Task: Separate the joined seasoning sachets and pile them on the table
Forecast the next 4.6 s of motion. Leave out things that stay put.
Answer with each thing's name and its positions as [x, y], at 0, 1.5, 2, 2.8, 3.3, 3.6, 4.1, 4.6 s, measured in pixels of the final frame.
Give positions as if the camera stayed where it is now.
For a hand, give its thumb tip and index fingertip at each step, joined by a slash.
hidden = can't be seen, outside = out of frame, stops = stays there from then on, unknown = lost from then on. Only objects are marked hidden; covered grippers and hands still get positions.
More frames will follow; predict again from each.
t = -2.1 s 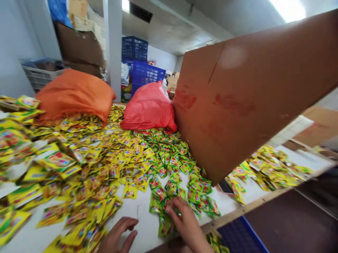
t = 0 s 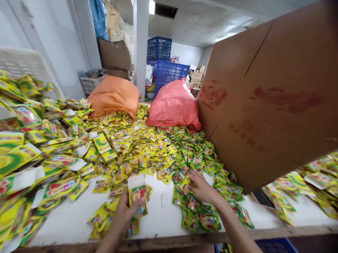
small yellow-green carton: [138, 195] [156, 217] [156, 211] [154, 220] [153, 222] hidden hidden hidden
small yellow-green carton: [109, 155] [109, 155] [109, 155] [109, 155] [109, 155] [109, 155] [105, 155] [120, 168]
bunch of yellow and green sachets: [185, 183] [163, 204] hidden hidden hidden hidden hidden hidden
left hand: [145, 197]/[140, 186] [167, 215]/[168, 199] [159, 208]/[149, 192] [154, 207]/[157, 205] [155, 211]/[159, 206] [137, 197]/[142, 191] [111, 158]/[110, 153] [113, 178]/[105, 169]
right hand: [185, 187]/[183, 184] [160, 207]/[159, 202] [165, 206]/[165, 199] [159, 208]/[157, 206] [157, 210]/[155, 209] unknown

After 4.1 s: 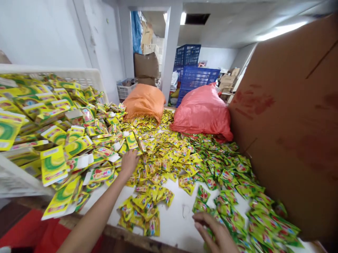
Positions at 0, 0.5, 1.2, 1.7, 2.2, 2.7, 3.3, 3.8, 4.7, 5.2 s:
small yellow-green carton: [136, 153] [149, 166] [164, 187] [169, 200] [180, 214] [179, 217] [179, 215] [186, 225] [185, 226] hidden
bunch of yellow and green sachets: [167, 197] [169, 194] [213, 204] [200, 205] [191, 199] [185, 206] hidden hidden hidden hidden
left hand: [140, 156]/[139, 151] [143, 174]/[136, 165] [169, 200]/[162, 182] [177, 205]/[175, 200] [187, 223]/[186, 221] [190, 228]/[192, 223] [191, 223]/[187, 216] [187, 221]/[186, 219] [186, 211]/[188, 214] [160, 195]/[164, 189]
right hand: [196, 223]/[193, 220] [169, 198]/[169, 189] [209, 205]/[211, 209] [200, 211]/[198, 206] [190, 203]/[188, 197] [186, 210]/[184, 201] unknown

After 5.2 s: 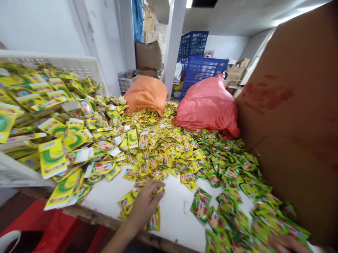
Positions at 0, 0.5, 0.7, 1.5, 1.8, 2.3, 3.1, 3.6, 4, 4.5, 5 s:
small yellow-green carton: [101, 168] [97, 170] [97, 170] [159, 211] [160, 213] [170, 216] [180, 212] [177, 219] [181, 220] [178, 224] [176, 223]
bunch of yellow and green sachets: hidden hidden hidden [191, 182] [187, 178] [199, 208] [188, 204] hidden hidden hidden hidden
left hand: [160, 193]/[164, 186] [113, 173]/[115, 164] [114, 172]/[116, 162] [163, 197]/[163, 191] [167, 201]/[165, 196] [179, 205]/[178, 200] [192, 226]/[191, 218] [188, 223]/[191, 215] [184, 216]/[177, 198] [180, 215]/[178, 208] [177, 208]/[178, 209]

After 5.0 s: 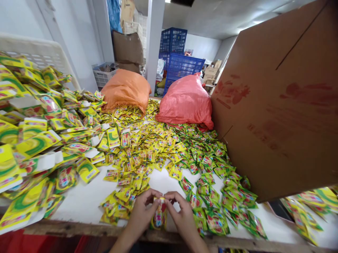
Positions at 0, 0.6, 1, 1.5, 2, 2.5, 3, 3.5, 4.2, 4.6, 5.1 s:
small yellow-green carton: [160, 213] [159, 212] [182, 218] hidden hidden hidden hidden hidden hidden hidden hidden
small yellow-green carton: [87, 170] [87, 170] [87, 170] [89, 169] [110, 178] [135, 189] [148, 197] [164, 201] [165, 203] [162, 208] [162, 212]
bunch of yellow and green sachets: hidden hidden hidden hidden [151, 181] [180, 181] [188, 184] [187, 190] [170, 188] hidden hidden
left hand: [160, 199]/[161, 200] [159, 195]/[160, 197] [142, 191]/[144, 187] [106, 171]/[100, 176] unknown
right hand: [167, 201]/[164, 200] [165, 196]/[164, 199] [188, 209]/[184, 206] [177, 200]/[175, 199] [155, 185]/[155, 179] [182, 184]/[181, 181] [191, 184]/[187, 182] [189, 191]/[186, 186] [173, 191]/[170, 182] [169, 200]/[167, 199] [168, 201]/[165, 200]

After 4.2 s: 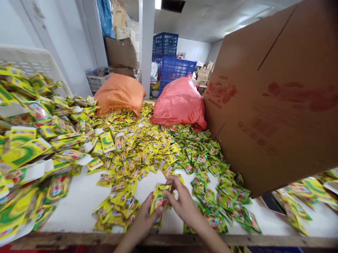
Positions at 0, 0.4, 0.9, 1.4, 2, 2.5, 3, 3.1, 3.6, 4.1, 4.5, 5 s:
small yellow-green carton: [158, 204] [155, 210] [155, 214] [152, 216] [152, 214] [151, 213] hidden hidden hidden hidden hidden hidden
small yellow-green carton: [120, 143] [120, 143] [120, 143] [120, 143] [120, 143] [120, 143] [120, 143] [120, 143] [120, 143] [121, 141] [148, 186] [156, 197]
yellow seasoning sachet: [165, 196] [165, 196] [165, 196] [165, 196] [165, 196] [165, 196] [165, 196] [165, 196] [163, 197] [185, 197] [208, 205] [192, 220]
left hand: [161, 205]/[160, 191] [160, 204]/[155, 192] [157, 204]/[155, 203] [154, 201]/[156, 200] [154, 195]/[155, 198] [154, 204]/[156, 199] [149, 195]/[151, 193] [148, 197]/[151, 195] [115, 150]/[111, 144] [129, 145]/[117, 139] [157, 188]/[149, 175] [164, 201]/[156, 190]
right hand: [167, 192]/[163, 184] [163, 201]/[161, 201] [161, 202]/[159, 202] [160, 203]/[158, 202] [158, 195]/[158, 199] [159, 202]/[157, 201] [213, 218]/[209, 214] [180, 204]/[178, 200] [165, 197]/[167, 192] [183, 195]/[186, 188] [206, 204]/[205, 201] [191, 220]/[194, 209]

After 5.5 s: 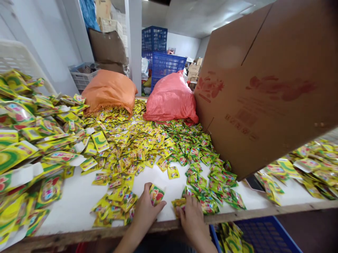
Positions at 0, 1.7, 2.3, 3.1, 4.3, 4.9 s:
small yellow-green carton: [156, 195] [153, 200] [157, 198] [158, 200] [158, 201] [155, 205]
yellow seasoning sachet: [179, 205] [166, 189] [175, 180] [160, 188] hidden hidden
left hand: [163, 201]/[154, 187] [158, 198]/[151, 184] [159, 203]/[155, 188] [159, 205]/[157, 190] [158, 197]/[155, 185] [156, 195]/[154, 192]
right hand: [183, 207]/[183, 198] [170, 187]/[167, 183] [178, 178]/[177, 177] [164, 192]/[165, 180] [167, 191]/[167, 187] [161, 191]/[157, 188]

